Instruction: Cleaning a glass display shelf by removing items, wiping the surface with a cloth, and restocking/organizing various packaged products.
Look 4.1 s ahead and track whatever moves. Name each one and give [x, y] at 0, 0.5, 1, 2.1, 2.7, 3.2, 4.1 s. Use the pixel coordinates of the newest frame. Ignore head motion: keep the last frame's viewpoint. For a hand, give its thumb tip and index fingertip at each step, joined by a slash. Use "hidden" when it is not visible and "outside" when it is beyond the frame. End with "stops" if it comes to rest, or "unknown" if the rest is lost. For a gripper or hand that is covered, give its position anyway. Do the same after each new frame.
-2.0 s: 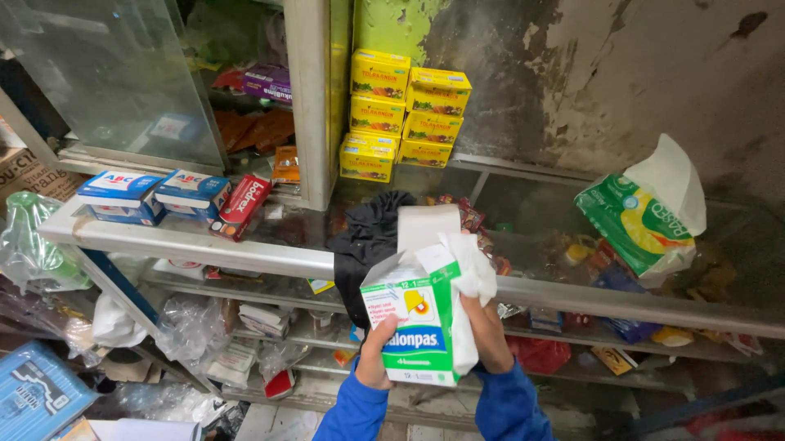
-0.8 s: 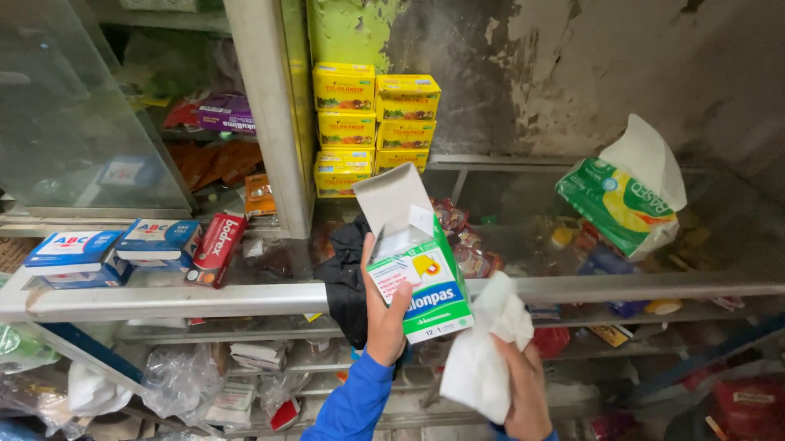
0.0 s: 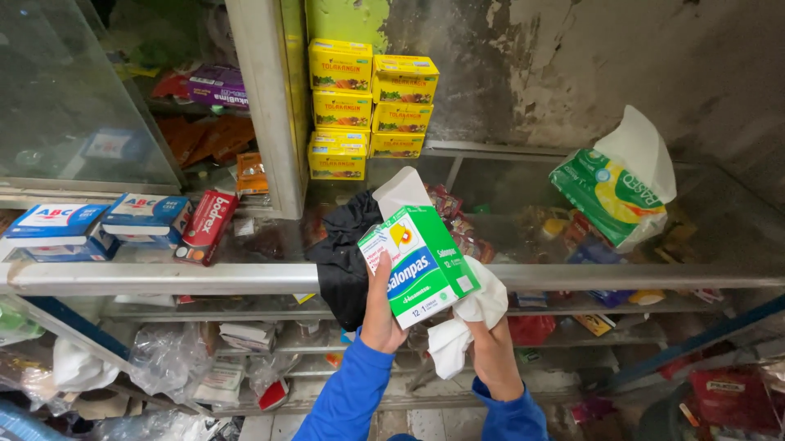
green and white Salonpas box: [417, 263] [418, 273] [417, 292] [509, 229] [472, 120] [499, 119] [466, 121]
white tissue: [471, 316] [515, 285] [474, 297] [510, 299] [485, 141] [496, 162] [477, 147]
left hand: [385, 256]/[394, 239] [393, 260]/[380, 230] [383, 263]/[382, 228] [498, 255]/[478, 194] [445, 144]/[433, 127] [435, 169]/[435, 153] [203, 415]/[212, 399]
right hand: [463, 302]/[471, 270] [507, 277]/[539, 243] [457, 255]/[449, 218] [499, 277]/[508, 246] [455, 147]/[460, 136] [485, 144]/[486, 130] [459, 149]/[455, 135]

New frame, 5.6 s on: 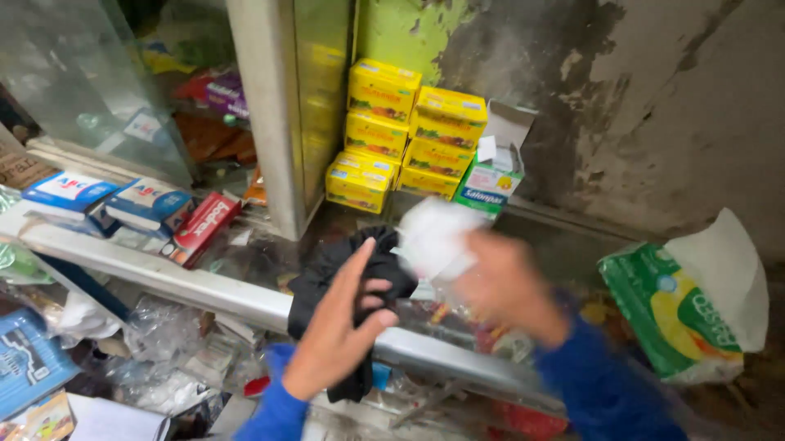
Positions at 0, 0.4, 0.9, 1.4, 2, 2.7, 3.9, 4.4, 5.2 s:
white tissue: [437, 239] [237, 356] [363, 408] [577, 260] [471, 236] [611, 432] [473, 235] [408, 329] [371, 226]
black cloth: [343, 294] [343, 294] [343, 294] [338, 294] [334, 309] [306, 306] [309, 310] [298, 310] [291, 310]
left hand: [389, 309]/[376, 251] [251, 341]/[261, 333] [358, 434]/[374, 394] [401, 317]/[412, 287] [330, 272]/[338, 257] [340, 318]/[340, 278] [342, 306]/[341, 277] [313, 295]/[310, 275] [339, 320]/[328, 298]
right hand: [461, 268]/[455, 228] [381, 426]/[360, 384] [358, 439]/[361, 400] [596, 279]/[601, 270] [440, 240]/[443, 239] outside/[659, 424] [443, 241]/[441, 224] [437, 337]/[421, 333] [376, 255]/[365, 240]

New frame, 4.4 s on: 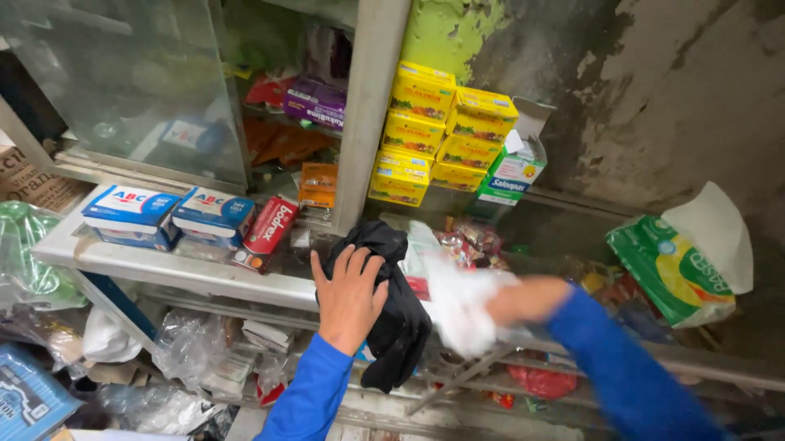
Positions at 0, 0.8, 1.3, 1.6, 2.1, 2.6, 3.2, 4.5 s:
white tissue: [464, 304] [413, 214] outside outside outside outside hidden hidden
black cloth: [383, 294] [370, 294] [325, 282] stops
left hand: [384, 281]/[380, 262] [411, 301]/[397, 282] [491, 361]/[496, 328] outside outside outside outside outside
right hand: [493, 307]/[476, 306] [421, 241]/[408, 228] outside outside outside outside outside outside

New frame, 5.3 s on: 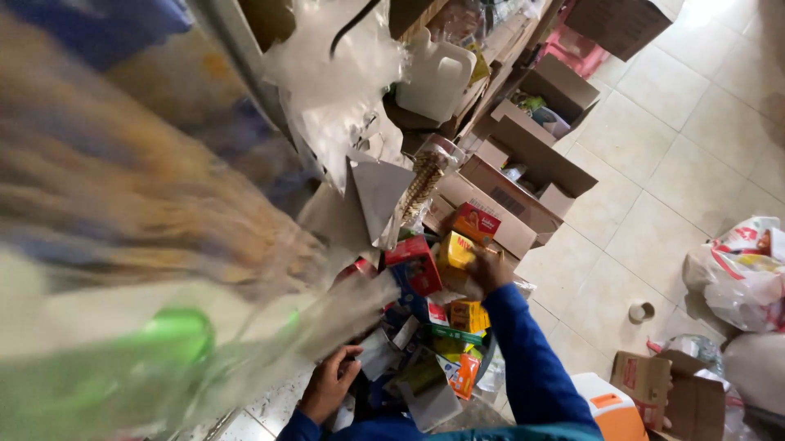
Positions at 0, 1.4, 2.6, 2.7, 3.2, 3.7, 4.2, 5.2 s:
white tissue: hidden hidden outside [174, 421] outside stops
red and orange Bodrex Migra box: [475, 223] [499, 214] outside outside outside outside outside outside
yellow box with red and white label: [460, 260] [475, 243] hidden hidden hidden hidden hidden hidden
right hand: [467, 264]/[466, 244] [496, 228]/[514, 213] outside outside outside outside outside outside

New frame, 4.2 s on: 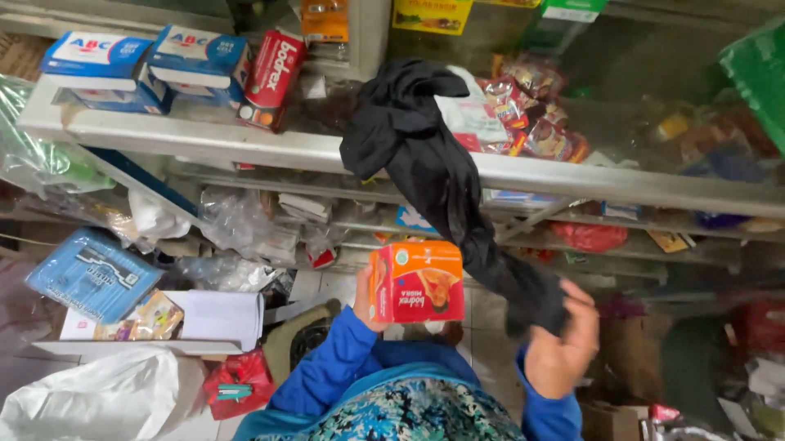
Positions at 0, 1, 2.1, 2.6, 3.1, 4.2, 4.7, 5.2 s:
black cloth: [429, 165] [405, 178] [389, 173] [389, 152] [402, 162] [400, 163] [404, 181] [393, 157]
red and orange Bodrex Migra box: [417, 283] [387, 283] [368, 251] [381, 230] [390, 232] [371, 228] [375, 247] [374, 238]
left hand: [370, 263]/[402, 260] [348, 271]/[391, 245] [321, 253]/[349, 230] [333, 259]/[373, 231] [336, 259]/[378, 233] [329, 260]/[372, 231] [326, 256]/[368, 236] [335, 262]/[372, 240]
right hand: [523, 316]/[546, 294] [382, 306]/[355, 297] [488, 250]/[488, 222] [429, 263]/[410, 245] [351, 289]/[351, 283] [377, 295]/[389, 263] [497, 238]/[520, 214] [445, 258]/[444, 223]

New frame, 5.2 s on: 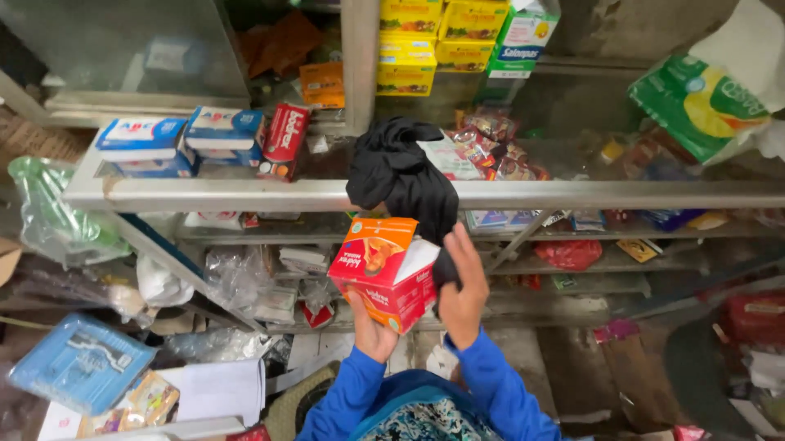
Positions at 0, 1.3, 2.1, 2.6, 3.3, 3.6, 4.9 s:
black cloth: [405, 181] [410, 189] [408, 187] [406, 181] [402, 174] [401, 176] [385, 170]
red and orange Bodrex Migra box: [384, 272] [392, 284] [403, 289] [390, 280] [395, 251] [402, 261] hidden
left hand: [351, 298]/[381, 275] [336, 294]/[369, 274] [380, 284]/[375, 265] [339, 292]/[361, 276] [356, 290]/[382, 256] [360, 295]/[385, 263] unknown
right hand: [453, 274]/[448, 241] [482, 245]/[485, 236] [456, 283]/[454, 264] [446, 267]/[442, 252] [421, 294]/[441, 267] [437, 289]/[451, 265] [381, 164]/[370, 152]

